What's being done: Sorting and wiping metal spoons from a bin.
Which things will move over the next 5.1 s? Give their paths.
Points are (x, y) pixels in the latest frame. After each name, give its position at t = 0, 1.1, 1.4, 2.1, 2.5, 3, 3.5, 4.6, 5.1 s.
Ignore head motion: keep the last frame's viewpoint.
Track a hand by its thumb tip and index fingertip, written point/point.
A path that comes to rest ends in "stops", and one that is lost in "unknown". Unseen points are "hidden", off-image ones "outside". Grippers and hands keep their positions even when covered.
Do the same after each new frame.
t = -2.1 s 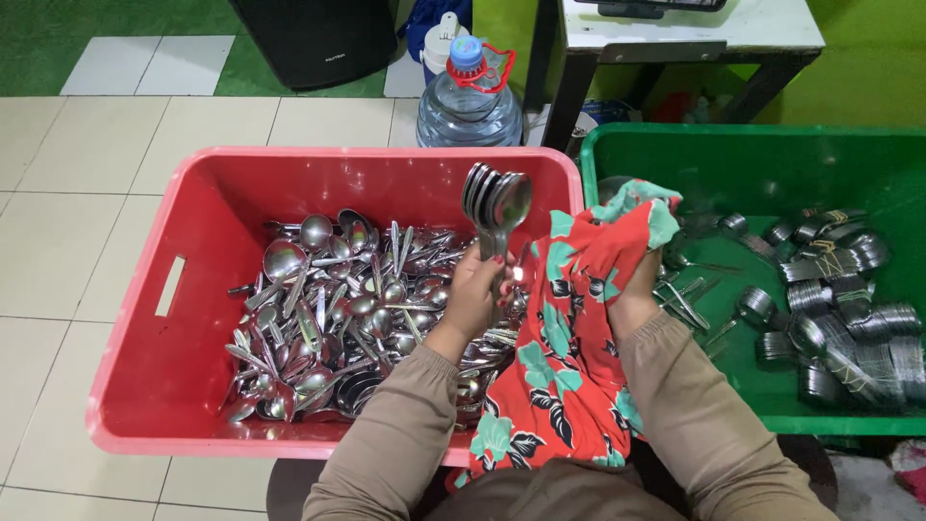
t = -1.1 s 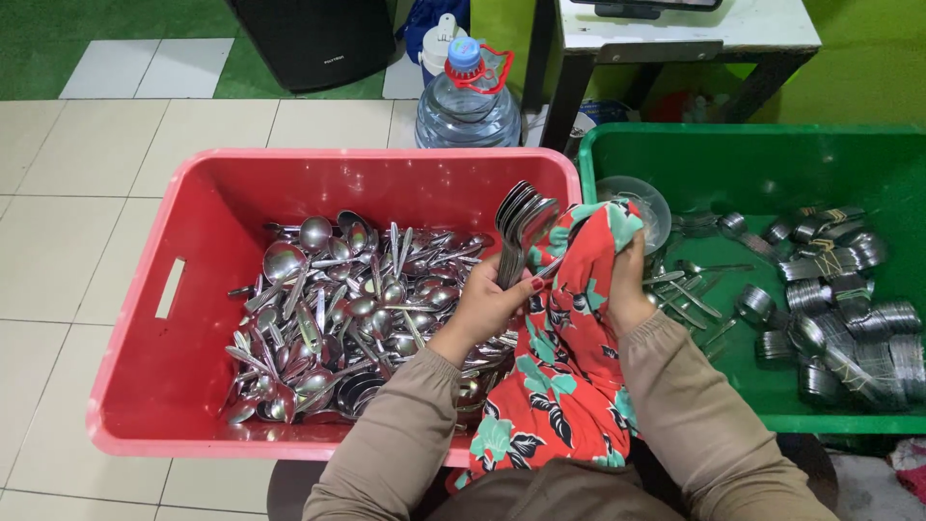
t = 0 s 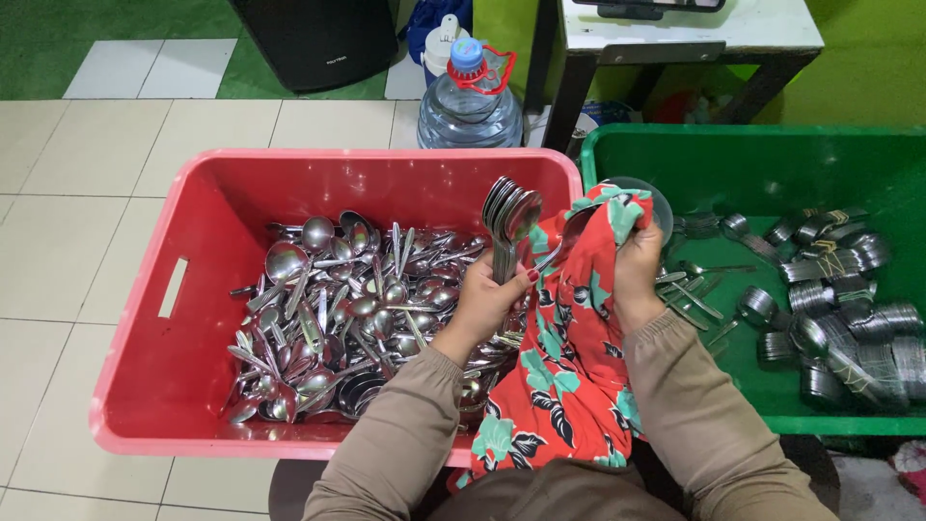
bunch of metal spoons: (505, 234) (502, 235) (500, 235) (492, 233) (492, 236) (538, 261) (551, 252) (519, 231) (510, 227)
metal spoon: (561, 246) (577, 226) (601, 223) (611, 221) (674, 222) hidden hidden hidden hidden
left hand: (537, 271)/(525, 275) (530, 273)/(524, 274) (529, 273)/(520, 274) (530, 270)/(514, 267) (502, 260)/(512, 264) (536, 279)/(542, 289) (537, 287)/(550, 287) (543, 272)/(526, 276) (541, 266)/(524, 272)
right hand: (604, 204)/(606, 225) (556, 244)/(567, 275) (588, 232)/(585, 228) (531, 257)/(561, 288) (561, 233)/(570, 245) (559, 241)/(566, 246) (570, 234)/(578, 232) (640, 227)/(621, 254) (581, 230)/(579, 243)

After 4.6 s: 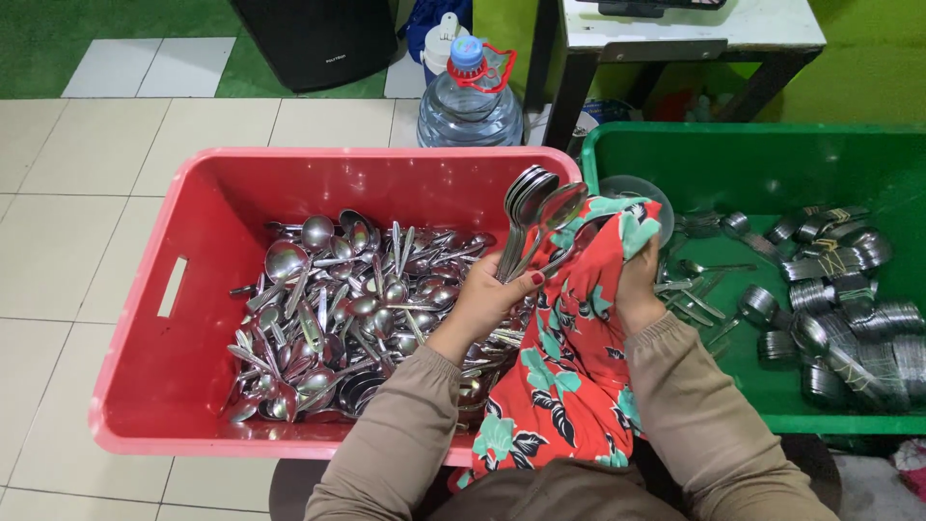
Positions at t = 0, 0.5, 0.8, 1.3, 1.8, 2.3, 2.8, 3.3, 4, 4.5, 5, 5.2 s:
bunch of metal spoons: (521, 229) (512, 225) (506, 223) (503, 220) (492, 220) (497, 218) (517, 227) (518, 224) (501, 220) stops
metal spoon: (567, 250) (574, 238) (568, 230) (601, 213) (625, 215) (727, 223) hidden hidden hidden hidden hidden hidden
metal spoon: hidden hidden hidden hidden hidden hidden (549, 228) (552, 260) (541, 256) (564, 239) (568, 223) (562, 229)
left hand: (545, 270)/(528, 274) (542, 264)/(526, 270) (537, 263)/(521, 271) (526, 266)/(517, 270) (534, 263)/(511, 264) (504, 253)/(513, 258) (537, 274)/(528, 270) (537, 269)/(523, 270) (527, 261)/(515, 267) (529, 263)/(520, 270) (530, 262)/(520, 271) (523, 262)/(516, 270)
right hand: (642, 225)/(623, 251) (583, 228)/(581, 241) (561, 232)/(561, 244) (614, 215)/(600, 202) (535, 263)/(530, 238) (638, 225)/(643, 225) (575, 231)/(588, 210) (609, 206)/(599, 224) (568, 223)/(589, 201) (627, 198)/(609, 214) (562, 234)/(564, 244) (537, 252)/(540, 252)

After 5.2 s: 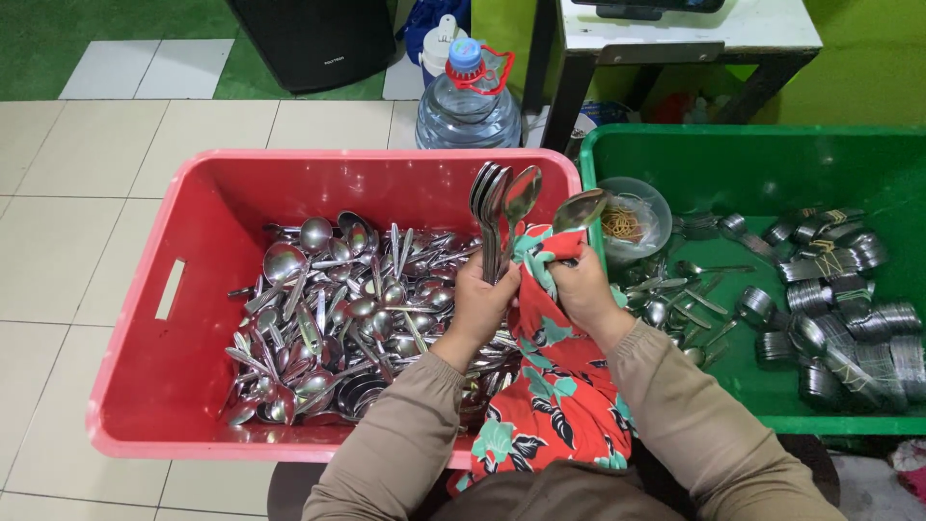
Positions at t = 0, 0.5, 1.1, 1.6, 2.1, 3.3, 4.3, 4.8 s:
red floral cloth: (557, 362) (566, 342) (558, 360) (574, 337) (564, 345) (565, 347) (568, 344) (556, 361)
bunch of metal spoons: (495, 224) (491, 222) (491, 223) (494, 223) (520, 236) (506, 232) (497, 227) (498, 230)
metal spoon: (558, 232) (592, 218) (615, 218) hidden hidden hidden hidden hidden
metal spoon: hidden hidden hidden hidden hidden (557, 240) (598, 219) (603, 202)
left hand: (520, 265)/(514, 273) (524, 267)/(512, 269) (535, 266)/(514, 264) (509, 258)/(510, 259) (537, 281)/(532, 280) (529, 272)/(526, 272) (528, 271)/(519, 273) (532, 269)/(517, 273)
right hand: (534, 255)/(537, 254) (578, 218)/(594, 236) (538, 264)/(529, 248) (654, 209)/(630, 230) (569, 238)/(582, 213) (596, 214)/(594, 211) (591, 217)/(598, 226) (536, 270)/(551, 285)

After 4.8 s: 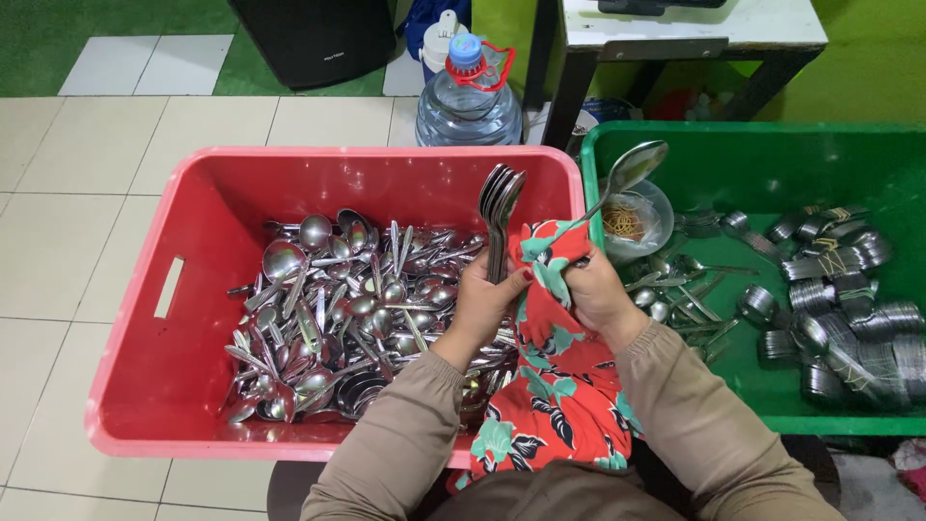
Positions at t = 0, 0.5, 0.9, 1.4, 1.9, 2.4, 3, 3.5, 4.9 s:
red floral cloth: (557, 359) (570, 340) (567, 336) (566, 344) (568, 345) (563, 340) (558, 351) (558, 351) (571, 332)
bunch of metal spoons: (498, 226) (496, 222) (519, 226) (516, 228) (517, 224) (512, 228) (508, 226) (503, 224) (493, 221)
metal spoon: (605, 198) (694, 206) hidden hidden hidden hidden hidden hidden hidden
metal spoon: hidden hidden (551, 229) (542, 258) (546, 263) (561, 241) (564, 222) (578, 218) hidden
left hand: (532, 266)/(518, 269) (503, 256)/(520, 255) (531, 264)/(539, 264) (533, 273)/(531, 271) (531, 269)/(530, 270) (536, 270)/(536, 271) (533, 269)/(531, 270) (528, 265)/(525, 268) (504, 245)/(524, 236)
right hand: (536, 266)/(552, 282) (629, 213)/(635, 227) (590, 233)/(617, 189) (571, 223)/(584, 199) (607, 207)/(599, 212) (607, 212)/(596, 210) (563, 230)/(565, 229) (557, 242)/(556, 234) (611, 217)/(591, 215)

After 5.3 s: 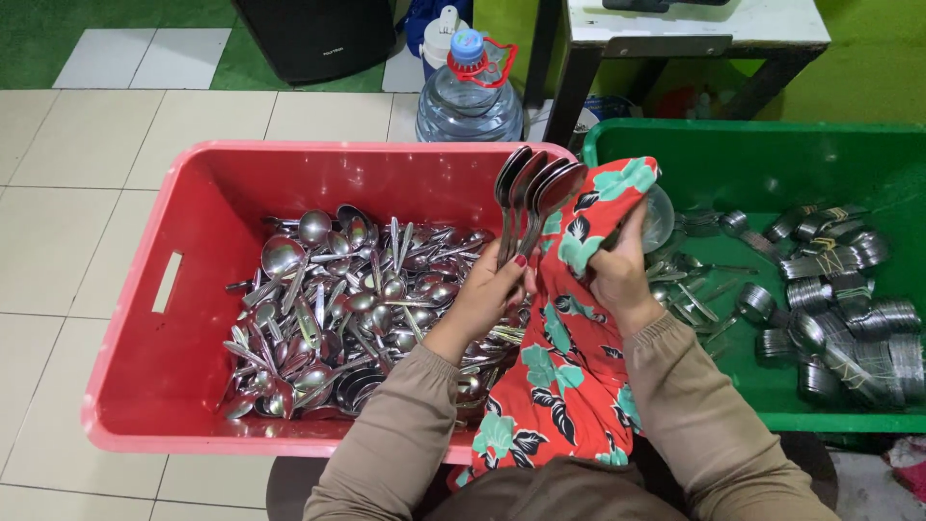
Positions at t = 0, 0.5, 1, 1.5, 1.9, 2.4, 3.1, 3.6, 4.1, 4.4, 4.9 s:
red floral cloth: (569, 327) (572, 334) (573, 340) (571, 336) (574, 336) (572, 341) (555, 356) (570, 338) (556, 358) (570, 332) (582, 321)
bunch of metal spoons: (524, 217) (533, 229) (530, 226) (522, 218) (530, 220) (525, 221) (512, 218) (502, 213) (495, 216) (471, 206) (477, 208)
metal spoon: hidden (556, 231) (548, 265) (543, 257) (548, 257) (569, 238) (561, 225) (613, 214) (621, 204) (724, 183) hidden
left hand: (519, 257)/(534, 247) (539, 276)/(541, 264) (538, 269)/(533, 267) (532, 264)/(528, 271) (538, 266)/(532, 268) (536, 265)/(532, 272) (526, 263)/(523, 274) (532, 265)/(517, 266) (537, 264)/(514, 258) (526, 252)/(497, 255) (530, 257)/(499, 256)
right hand: (570, 247)/(637, 167) (571, 236)/(606, 197) (605, 202)/(597, 212) (575, 213)/(587, 207) (594, 211)/(604, 197) (624, 207)/(606, 213) (538, 256)/(541, 243) (609, 216)/(608, 224) (543, 268)/(552, 274) (613, 212)/(618, 209) (706, 227)/(657, 183)

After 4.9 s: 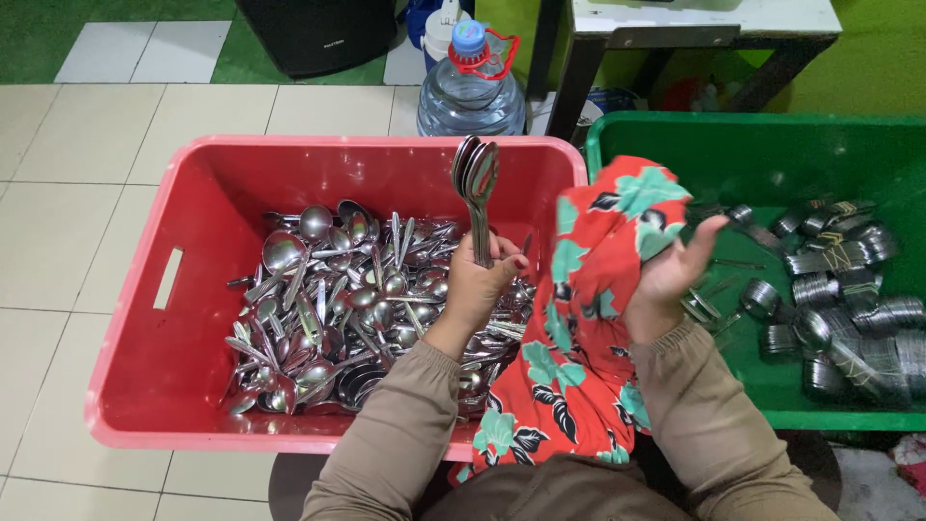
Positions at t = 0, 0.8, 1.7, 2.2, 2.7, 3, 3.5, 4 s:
red floral cloth: (583, 318) (563, 336) (578, 335) (571, 333) (585, 321) (585, 322) (585, 326) (562, 336)
bunch of metal spoons: (477, 204) (442, 200) (535, 239) (512, 223) (512, 221) (526, 229) (533, 232) (558, 210)
left hand: (532, 253)/(500, 253) (495, 251)/(478, 245) (549, 311)/(524, 298) (515, 243)/(516, 268) (509, 247)/(514, 276) (520, 255)/(523, 281) (524, 257)/(532, 282) (540, 272)/(554, 265)
right hand: (709, 224)/(660, 178) (655, 201)/(654, 187) (664, 210)/(659, 214) (616, 239)/(574, 198) (645, 196)/(655, 173) (614, 215)/(632, 179) (589, 253)/(615, 187) (540, 240)/(567, 179)

